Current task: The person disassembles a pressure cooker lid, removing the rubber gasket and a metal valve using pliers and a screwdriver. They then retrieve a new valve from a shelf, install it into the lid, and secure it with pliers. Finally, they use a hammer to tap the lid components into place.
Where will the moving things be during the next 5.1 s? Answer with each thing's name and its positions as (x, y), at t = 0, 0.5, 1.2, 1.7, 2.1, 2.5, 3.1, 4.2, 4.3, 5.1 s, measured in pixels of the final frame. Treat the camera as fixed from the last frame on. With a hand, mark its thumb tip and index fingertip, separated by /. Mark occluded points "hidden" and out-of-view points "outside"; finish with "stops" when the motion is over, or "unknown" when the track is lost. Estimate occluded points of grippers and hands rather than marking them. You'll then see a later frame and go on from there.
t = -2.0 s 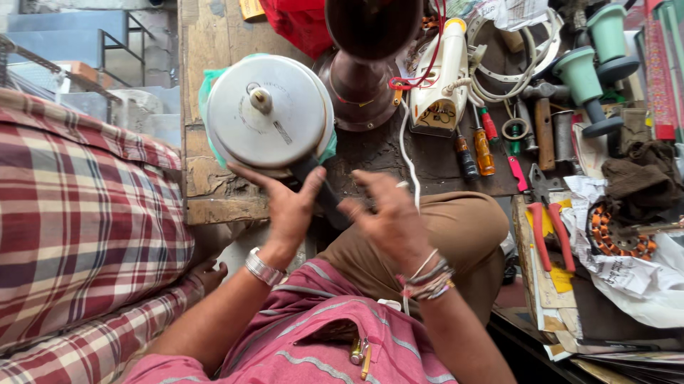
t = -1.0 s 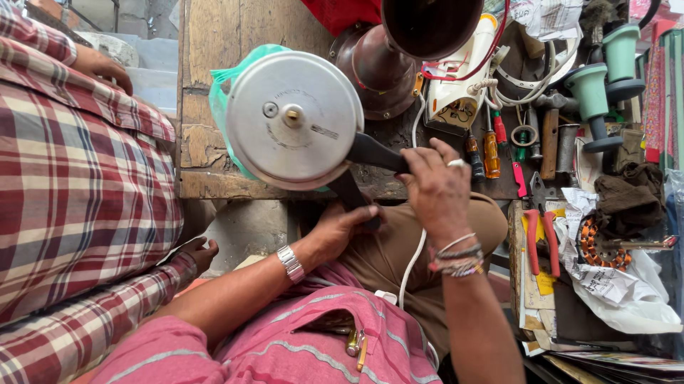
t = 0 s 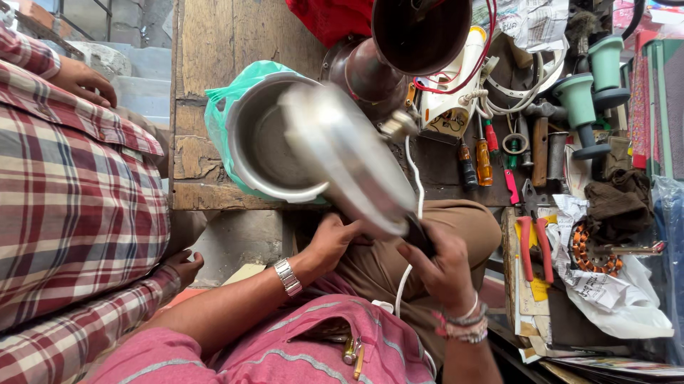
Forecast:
silver pressure cooker lid with black handle: (351, 160) (480, 157) (468, 170) (463, 168) (458, 169) (463, 169) (459, 167) (464, 170) stops
silver pressure cooker pot: (280, 139) (309, 135) stops
black rubber gasket ring: hidden (478, 157) (466, 169) (460, 168) (462, 168) (467, 169) (465, 166) (471, 170) (471, 169) (495, 173)
left hand: (371, 221)/(373, 212) (398, 271)/(379, 263) (443, 286)/(442, 273) (448, 248)/(449, 218) (433, 229)/(429, 227) (433, 225)/(430, 222) (437, 225)/(433, 223) (458, 249)/(480, 220) (459, 249)/(478, 224) (462, 202)/(476, 184)
right hand: (399, 246)/(408, 228) (467, 249)/(440, 246) (459, 259)/(436, 258) (457, 260)/(433, 260) (453, 261)/(430, 258) (455, 262)/(430, 258) (454, 262)/(430, 257) (452, 263)/(440, 270) (452, 263)/(439, 269) (454, 256)/(430, 250)

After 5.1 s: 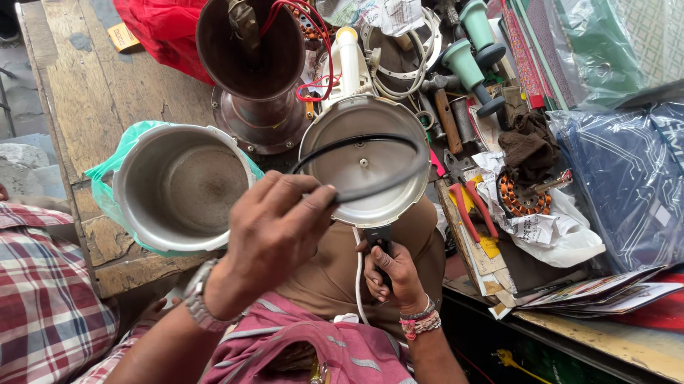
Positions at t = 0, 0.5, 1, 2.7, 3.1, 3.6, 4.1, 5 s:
silver pressure cooker lid with black handle: (364, 162) (369, 160) (369, 162) (367, 160) (366, 160) (372, 151) (346, 185) (375, 170)
black rubber gasket ring: (358, 167) (339, 157) (339, 159) hidden (134, 107) stops
left hand: (331, 206)/(329, 188) (286, 176)/(288, 166) (283, 178)/(282, 165) outside/(5, 108) (115, 112)/(110, 114) (275, 150)/(284, 134) (329, 163)/(296, 115) (320, 170)/(311, 98)
right hand: (379, 247)/(359, 248) (381, 248)/(361, 249) (380, 248)/(360, 251) (381, 247)/(360, 248) (380, 247)/(360, 248) (384, 237)/(399, 218) (394, 243)/(407, 223) (389, 251)/(397, 232)

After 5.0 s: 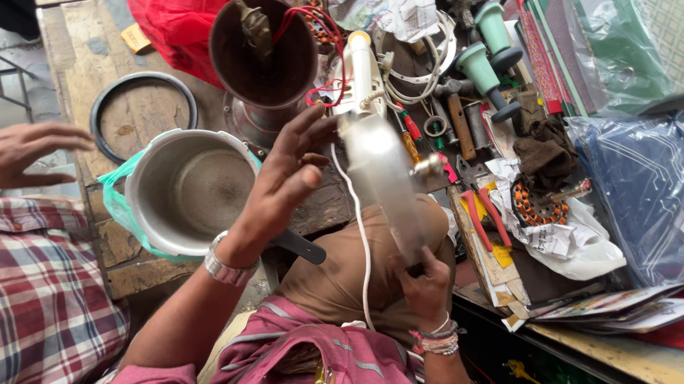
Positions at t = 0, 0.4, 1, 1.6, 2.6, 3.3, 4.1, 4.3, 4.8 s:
silver pressure cooker lid with black handle: (385, 176) (390, 191) (399, 200) (360, 193) (357, 202) (359, 202) (369, 199) (368, 199) (348, 196)
small green-handled screwdriver: (436, 137) hidden hidden hidden (406, 188) (380, 183) (424, 232) (398, 208) (480, 204)
left hand: (331, 178)/(323, 105) (341, 170)/(342, 127) (341, 173)/(346, 148) (316, 160)/(319, 133) (324, 172)/(324, 149) (325, 176)/(327, 151) (326, 172)/(328, 144) (326, 173)/(328, 144) (307, 169)/(305, 145)
right hand: (398, 258)/(406, 239) (394, 282)/(373, 271) (494, 338)/(412, 307) (476, 198)/(481, 193) (425, 199)/(433, 187) (376, 187)/(387, 174) (418, 237)/(444, 230) (392, 219)/(411, 210) (470, 209)/(492, 207)

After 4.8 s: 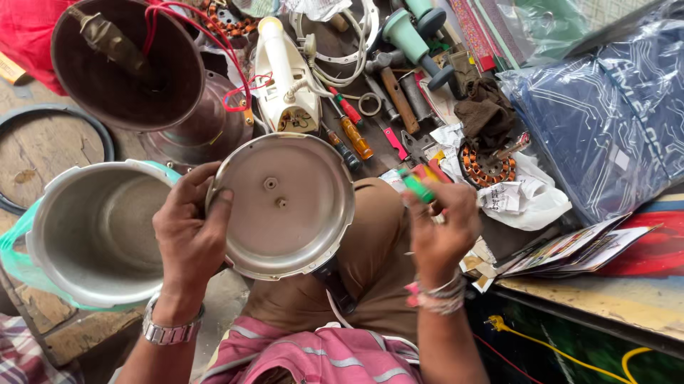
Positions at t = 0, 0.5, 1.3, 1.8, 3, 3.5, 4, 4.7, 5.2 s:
silver pressure cooker lid with black handle: (280, 206) (284, 206) (305, 203) (364, 136) (369, 140) (327, 162) (261, 188) (289, 188) (308, 161)
small green-handled screwdriver: (415, 186) (373, 129) stops
red-handled pliers: (424, 166) (424, 166) (424, 166) (424, 166) (424, 166) (424, 166) (424, 166) (417, 179) (408, 254)
left hand: (227, 188)/(218, 163) (232, 190)/(223, 165) (213, 255)/(166, 243) (358, 241)/(314, 157) (356, 243)/(306, 162) (218, 195)/(201, 197) (200, 170)/(200, 148) (240, 178)/(238, 151) (240, 167)/(229, 134)
right hand: (408, 192)/(427, 186) (390, 143)/(403, 125) (364, 211)/(378, 181) (314, 242)/(315, 213) (313, 230)/(326, 193) (328, 233)/(347, 207) (330, 255)/(350, 218) (422, 208)/(435, 199) (402, 275)/(406, 257)

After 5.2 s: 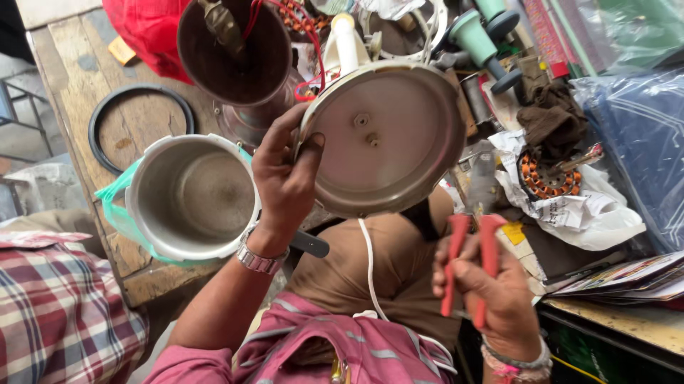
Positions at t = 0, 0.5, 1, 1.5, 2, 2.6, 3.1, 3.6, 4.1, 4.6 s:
silver pressure cooker lid with black handle: (381, 140) (405, 131) (425, 144) (416, 131) (404, 128) (406, 137) (433, 159) (393, 129) (352, 119) (416, 127)
red-handled pliers: (473, 240) (413, 220) (439, 217) (432, 204) (432, 200) (429, 205) (435, 227) (461, 248) (523, 217) (542, 218)
left hand: (317, 138)/(312, 106) (346, 149)/(352, 121) (368, 166)/(383, 140) (376, 171)/(381, 107) (355, 161)/(380, 93) (355, 170)/(383, 102) (384, 193)/(422, 127) (354, 141)/(367, 87) (319, 135)/(318, 84) (376, 106)/(377, 81)
right hand: (456, 266)/(461, 250) (418, 275)/(386, 210) (447, 264)/(408, 210) (410, 252)/(422, 191) (444, 239)/(383, 204) (456, 239)/(388, 205) (421, 283)/(402, 231) (442, 266)/(424, 250) (504, 243)/(517, 223) (446, 205)/(492, 166)

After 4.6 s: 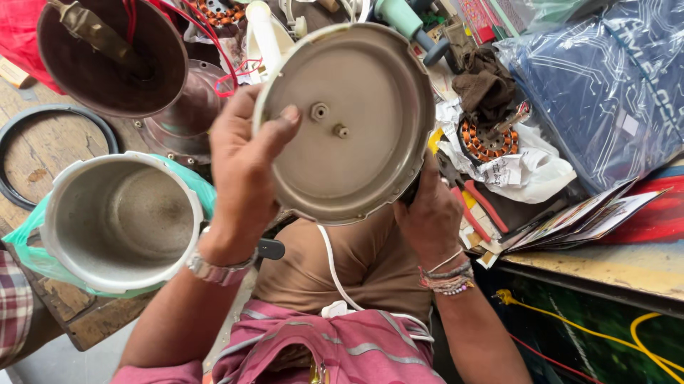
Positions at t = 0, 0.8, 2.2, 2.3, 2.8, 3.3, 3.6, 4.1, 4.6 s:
silver pressure cooker lid with black handle: (344, 125) (361, 177) (408, 139) (400, 117) (323, 196) (313, 157) (299, 169) (291, 176) (290, 175)
left hand: (288, 115)/(287, 87) (344, 149)/(328, 139) (238, 229)/(222, 219) (239, 204)/(230, 192) (332, 168)/(323, 139) (299, 143)/(285, 121) (311, 152)/(291, 118) (298, 164)/(286, 132) (296, 171)/(284, 145)
right hand: (395, 194)/(428, 148) (351, 262)/(327, 246) (395, 229)/(366, 220) (391, 206)/(401, 194) (344, 108)/(343, 112) (351, 135)/(354, 125) (361, 129)/(364, 125) (364, 134)/(369, 125) (349, 147)/(363, 127)

